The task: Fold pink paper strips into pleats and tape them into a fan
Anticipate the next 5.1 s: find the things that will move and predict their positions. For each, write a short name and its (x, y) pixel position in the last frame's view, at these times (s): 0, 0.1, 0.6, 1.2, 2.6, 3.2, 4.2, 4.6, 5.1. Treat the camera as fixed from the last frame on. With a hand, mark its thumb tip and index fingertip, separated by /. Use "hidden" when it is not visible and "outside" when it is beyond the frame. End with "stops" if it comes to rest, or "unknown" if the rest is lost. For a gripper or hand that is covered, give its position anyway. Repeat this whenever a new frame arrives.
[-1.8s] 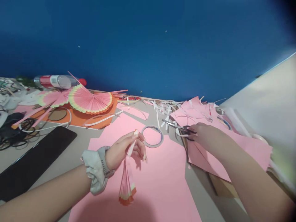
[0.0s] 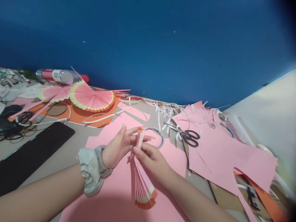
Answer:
pink pleated paper fan with orange edge: (140, 170) (141, 165) (145, 140) (141, 136) (142, 141) (141, 138) (147, 171) (147, 181) (146, 182)
left hand: (133, 126)/(146, 130) (143, 137)/(149, 131) (147, 143)/(148, 149) (145, 138)/(145, 139) (144, 145)/(145, 146) (143, 139)/(145, 141) (139, 174)/(152, 181) (145, 179)/(156, 197) (145, 180)/(157, 200)
right hand: (134, 147)/(131, 154) (140, 142)/(137, 143) (154, 134)/(159, 132) (150, 142)/(144, 137) (151, 138)/(147, 137) (197, 120)/(193, 121) (199, 197)/(153, 134) (192, 199)/(179, 157) (179, 167)/(179, 154)

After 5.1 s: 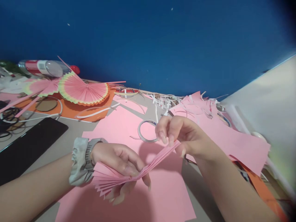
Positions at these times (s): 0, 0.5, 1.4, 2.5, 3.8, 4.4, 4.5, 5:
pink pleated paper fan with orange edge: (141, 174) (158, 106) (122, 140) (143, 143) (151, 143) (159, 150) (159, 149) (159, 147)
left hand: (141, 172)/(153, 191) (142, 142)/(153, 142) (116, 104)/(123, 109) (144, 131)/(152, 135) (151, 141)/(162, 143) (159, 151)/(187, 137) (155, 155)/(184, 133) (149, 154)/(177, 134)
right hand: (176, 158)/(175, 144) (238, 100)/(240, 107) (134, 167)/(129, 173) (157, 137)/(154, 132) (157, 142)/(159, 147) (174, 155)/(170, 159) (174, 156)/(172, 160) (172, 151)/(164, 153)

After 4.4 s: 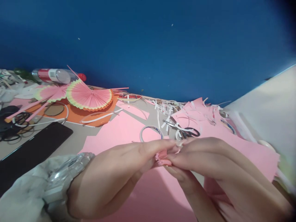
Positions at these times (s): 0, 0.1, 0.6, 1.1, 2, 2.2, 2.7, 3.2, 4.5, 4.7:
pink pleated paper fan with orange edge: (161, 158) (161, 157) (161, 154) (160, 158) (159, 159) (159, 158) (156, 154) (159, 150) (152, 147) (154, 148)
left hand: (161, 159)/(188, 146) (157, 162)/(184, 142) (151, 161)/(178, 143) (158, 165)/(188, 138) (151, 165)/(182, 143) (154, 164)/(179, 144) (157, 153)/(164, 172) (157, 152)/(157, 164) (147, 153)/(150, 143) (147, 153)/(150, 147)
right hand: (175, 164)/(171, 167) (176, 165)/(173, 168) (173, 159)/(166, 161) (169, 161)/(162, 164) (176, 169)/(170, 174) (178, 165)/(168, 171) (163, 155)/(155, 143) (163, 150)/(162, 141) (171, 148)/(169, 147) (172, 149)/(169, 149)

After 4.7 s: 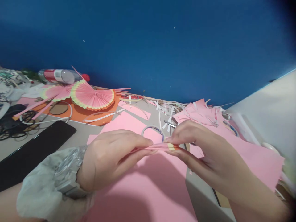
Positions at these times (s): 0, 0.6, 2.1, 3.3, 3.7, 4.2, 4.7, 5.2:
pink pleated paper fan with orange edge: (155, 147) (158, 140) (143, 149) (148, 143) (153, 145) (151, 128) (148, 119) (155, 130)
left hand: (149, 151)/(151, 146) (147, 142)/(146, 138) (141, 154)/(134, 158) (138, 144)/(134, 150) (152, 145)/(153, 151) (143, 124)/(138, 129) (132, 114)/(135, 116) (149, 134)/(142, 138)
right hand: (173, 149)/(170, 148) (177, 142)/(177, 142) (149, 148)/(149, 151) (162, 141)/(161, 145) (159, 151)/(149, 129) (162, 137)/(163, 138) (164, 141)/(155, 131) (171, 129)/(168, 120)

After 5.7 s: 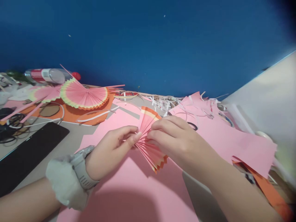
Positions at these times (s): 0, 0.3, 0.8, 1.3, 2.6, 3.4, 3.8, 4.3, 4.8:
pink pleated paper fan with orange edge: (149, 139) (149, 140) (148, 143) (147, 144) stops
left hand: (141, 136)/(143, 132) (143, 136)/(145, 140) (144, 136)/(145, 143) (143, 135)/(146, 140) (143, 138)/(149, 141) (143, 138)/(148, 139) stops
right hand: (155, 137)/(150, 141) (152, 140)/(147, 142) (154, 138)/(149, 144) (151, 139)/(147, 144) (155, 140)/(152, 149) (155, 140)/(150, 145) (152, 139)/(150, 145) (153, 135)/(149, 141) (152, 138)/(145, 140)

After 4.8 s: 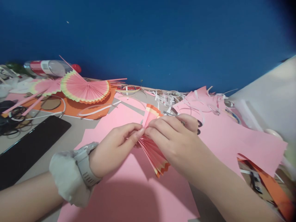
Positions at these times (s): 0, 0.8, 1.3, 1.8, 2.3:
pink pleated paper fan with orange edge: (150, 141) (150, 127) (145, 126) (145, 139) (143, 137)
left hand: (145, 131)/(149, 135) (137, 119)/(132, 129) (139, 120)/(135, 130) (144, 136)/(143, 149) (142, 138)/(139, 143)
right hand: (155, 133)/(148, 135) (162, 116)/(165, 125) (143, 147)/(137, 120) (147, 137)/(139, 127) (151, 135)/(150, 136)

